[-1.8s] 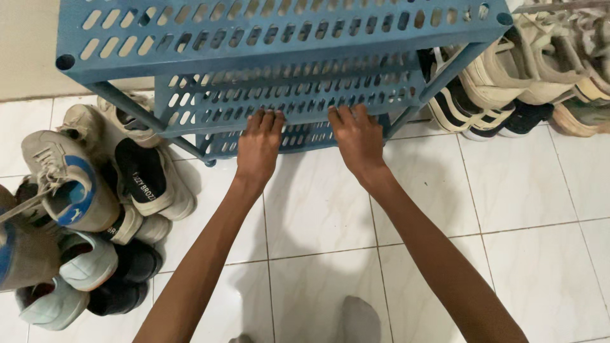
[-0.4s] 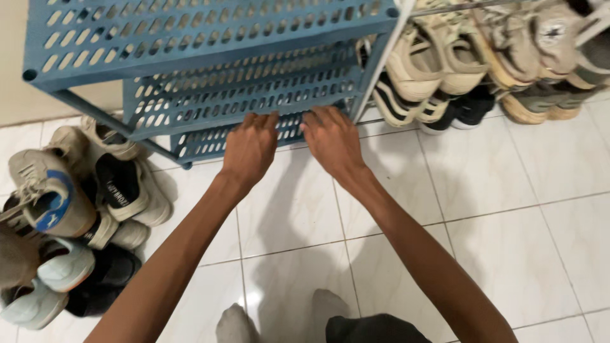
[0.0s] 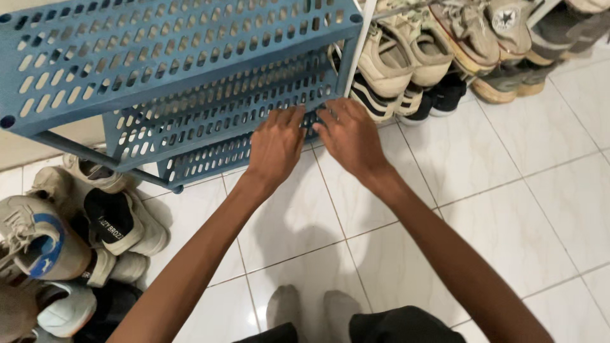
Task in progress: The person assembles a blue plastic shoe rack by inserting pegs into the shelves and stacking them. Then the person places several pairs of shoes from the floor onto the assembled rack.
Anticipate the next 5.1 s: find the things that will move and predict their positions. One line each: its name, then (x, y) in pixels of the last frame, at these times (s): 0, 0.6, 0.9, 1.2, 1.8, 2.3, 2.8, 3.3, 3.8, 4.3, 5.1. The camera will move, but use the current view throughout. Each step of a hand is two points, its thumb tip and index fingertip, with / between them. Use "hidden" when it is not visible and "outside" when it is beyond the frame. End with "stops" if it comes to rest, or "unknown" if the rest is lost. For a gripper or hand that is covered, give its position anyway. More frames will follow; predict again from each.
beige sneaker with blue trim: (13, 310) (13, 310) (13, 310) (13, 310) (13, 310) outside outside outside (25, 237) (56, 239) (180, 192)
beige sneaker with blue trim: (40, 238) (40, 238) (40, 238) (40, 238) (40, 238) (34, 201) (27, 219) (42, 210) (69, 215) (106, 219) (220, 183)
left hand: (302, 131)/(301, 108) (237, 136)/(229, 138) (149, 157)/(148, 158) (97, 183)/(90, 192) outside outside outside outside (14, 308)/outside (40, 311)/(20, 291) (182, 242)/(175, 216)
right hand: (317, 128)/(322, 114) (247, 134)/(252, 133) (173, 156)/(190, 148) (123, 185)/(155, 179) (5, 281)/outside (11, 277)/outside (0, 281)/outside (20, 270)/outside (53, 283)/(34, 261) (96, 283)/(84, 259) (221, 238)/(219, 211)

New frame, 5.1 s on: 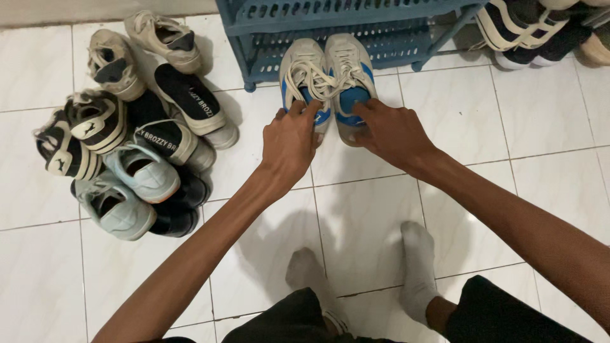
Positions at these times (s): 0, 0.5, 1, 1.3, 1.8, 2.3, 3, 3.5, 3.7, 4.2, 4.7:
beige sneaker with blue trim: (304, 88) (367, 54) (393, 31) (393, 26) (395, 27) (401, 27) (393, 39) stops
beige sneaker with blue trim: (350, 86) (412, 61) (434, 35) (426, 28) (430, 28) (442, 14) (433, 39) stops
black slip-on shoe with lettering: (160, 131) (160, 131) (160, 131) (160, 131) (160, 131) (160, 131) (160, 131) (160, 131) (160, 131) (162, 100) (160, 100)
black slip-on shoe with lettering: (190, 98) (190, 98) (190, 98) (190, 98) (190, 98) (190, 98) (190, 98) (190, 98) (190, 98) (200, 75) (195, 76)
left hand: (315, 137)/(317, 106) (368, 93)/(377, 70) (391, 68)/(398, 44) (394, 61)/(399, 38) (395, 55)/(400, 31) (383, 54)/(392, 28) (289, 79)/(282, 78) (193, 137)/(176, 110) (173, 143)/(156, 119) (180, 126)/(154, 105) (181, 128)/(143, 98)
right hand: (354, 140)/(357, 112) (410, 111)/(411, 88) (435, 69)/(435, 47) (421, 59)/(427, 41) (429, 52)/(434, 34) (404, 53)/(412, 30) (316, 71)/(325, 62) (241, 113)/(265, 117) (217, 121)/(224, 108) (219, 124)/(184, 84) (216, 121)/(188, 91)

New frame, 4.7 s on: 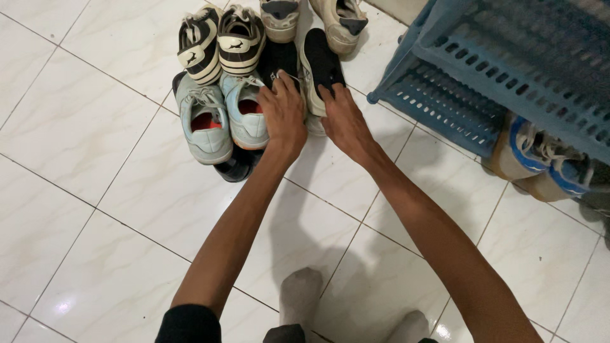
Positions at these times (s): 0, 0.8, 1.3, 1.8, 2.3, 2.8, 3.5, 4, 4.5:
black slip-on shoe with lettering: (280, 71) (289, 69) (305, 84) (378, 118) (469, 111) (460, 107) (451, 109) (452, 111) (459, 104)
black slip-on shoe with lettering: (321, 70) (329, 81) (356, 104) (424, 142) (505, 140) (491, 124) (483, 124) (488, 129) (495, 120)
left hand: (291, 109)/(279, 68) (310, 101)/(303, 91) (333, 142)/(341, 102) (395, 177)/(415, 145) (460, 170)/(489, 145) (452, 147)/(474, 130) (444, 138)/(459, 126) (444, 132)/(464, 119) (437, 134)/(462, 120)
right hand: (325, 122)/(321, 85) (339, 134)/(351, 78) (367, 160)/(379, 100) (427, 201)/(451, 137) (482, 191)/(508, 158) (466, 161)/(481, 141) (459, 154)/(471, 132) (472, 149)/(476, 129) (460, 146)/(470, 135)

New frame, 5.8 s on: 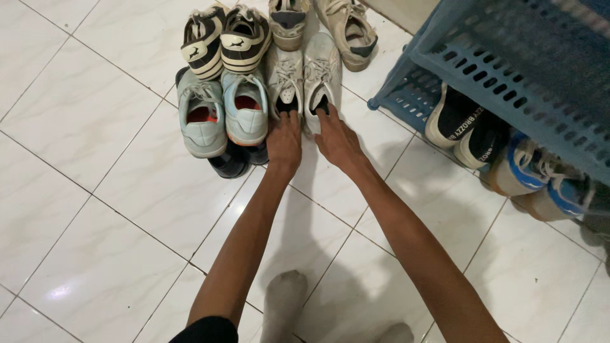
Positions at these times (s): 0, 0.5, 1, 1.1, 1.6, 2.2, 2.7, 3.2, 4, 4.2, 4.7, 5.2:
white lace-up sneaker: (286, 81) (292, 84) (295, 93) (299, 94) (314, 96) (331, 142) (383, 152) (444, 175) outside outside outside outside
white lace-up sneaker: (322, 78) (328, 83) (331, 85) (332, 85) (368, 109) (386, 161) (442, 193) (507, 211) outside outside outside outside
left hand: (294, 137)/(292, 122) (296, 134)/(299, 123) (303, 142)/(306, 127) (304, 143)/(307, 131) (305, 159)/(311, 144) (312, 199)/(316, 183) (341, 206)/(354, 195) (394, 229)/(410, 221) (570, 220)/(600, 219) (588, 209)/outside outside outside
right hand: (317, 138)/(320, 111) (326, 133)/(327, 121) (346, 142)/(341, 129) (347, 144)/(344, 130) (358, 175)/(360, 152) (365, 227)/(370, 203) (398, 248)/(414, 232) (453, 270)/(479, 262) (609, 276)/outside outside outside outside

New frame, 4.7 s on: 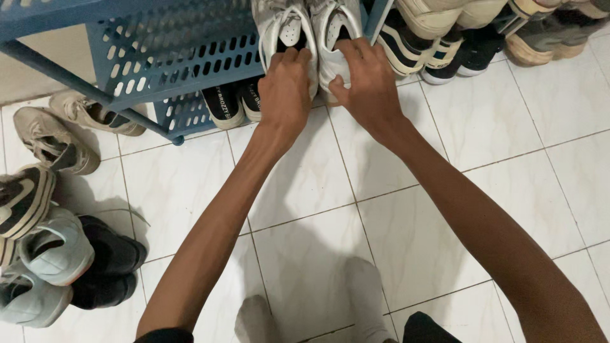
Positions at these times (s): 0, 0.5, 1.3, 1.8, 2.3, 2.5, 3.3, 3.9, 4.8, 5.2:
white lace-up sneaker: (287, 36) (297, 23) (289, 21) (292, 66) stops
white lace-up sneaker: (336, 40) (345, 25) (338, 15) (330, 61) stops
light blue sneaker with red insole: (30, 297) (30, 297) (30, 297) (30, 297) (30, 297) (30, 297) (29, 285) (27, 289) (104, 227) (127, 194)
light blue sneaker with red insole: (55, 248) (55, 248) (55, 248) (55, 248) (55, 248) (55, 248) (69, 241) (84, 248) (169, 188) (199, 163)
left hand: (305, 81)/(306, 63) (315, 55)/(318, 40) (310, 63)/(309, 20) (246, 106)/(233, 68) (90, 235)/(40, 214) (46, 286)/outside (31, 330)/outside (40, 337)/outside (125, 299)/(78, 277) (166, 282)/(130, 254)
right hand: (340, 78)/(340, 47) (350, 52)/(352, 15) (348, 51)/(345, 10) (269, 111)/(261, 91) (134, 214)/(127, 201) (84, 274)/(80, 259) (29, 324)/(9, 285) (41, 335)/(21, 290) (166, 296)/(148, 255) (201, 276)/(193, 235)

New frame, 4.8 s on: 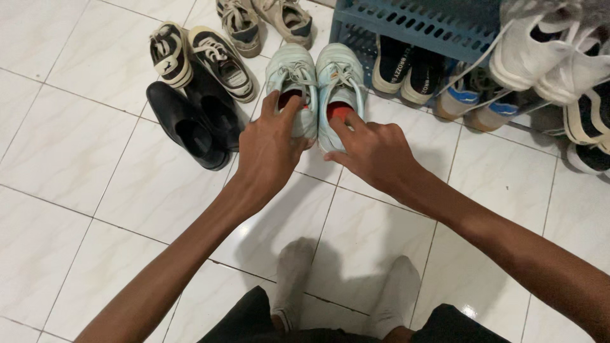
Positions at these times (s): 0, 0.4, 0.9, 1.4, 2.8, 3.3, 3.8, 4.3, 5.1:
light blue sneaker with red insole: (292, 92) (335, 76) (378, 60) (402, 38) (419, 9) (422, 42) stops
light blue sneaker with red insole: (340, 95) (387, 86) (429, 76) (444, 52) (465, 18) (465, 64) (465, 64) hidden hidden
black and cream striped sneaker: (170, 54) (170, 54) (170, 54) (170, 54) (170, 54) (170, 54) (170, 54) (170, 54) (150, 48)
black and cream striped sneaker: (222, 64) (222, 64) (222, 64) (222, 64) (222, 64) (222, 64) (222, 64) (203, 69) (204, 61)
left hand: (308, 144)/(300, 106) (345, 149)/(351, 110) (383, 114)/(397, 80) (404, 69)/(424, 24) (396, 65)/(410, 20) (257, 105)/(242, 70) (194, 117)/(167, 92) (176, 99)/(137, 66) (169, 85)/(154, 68)
right hand: (326, 163)/(338, 124) (368, 162)/(390, 127) (407, 129)/(436, 95) (428, 77)/(454, 41) (416, 50)/(424, 32) (299, 90)/(312, 94) (226, 101)/(225, 93) (223, 120)/(215, 98) (219, 99)/(222, 87)

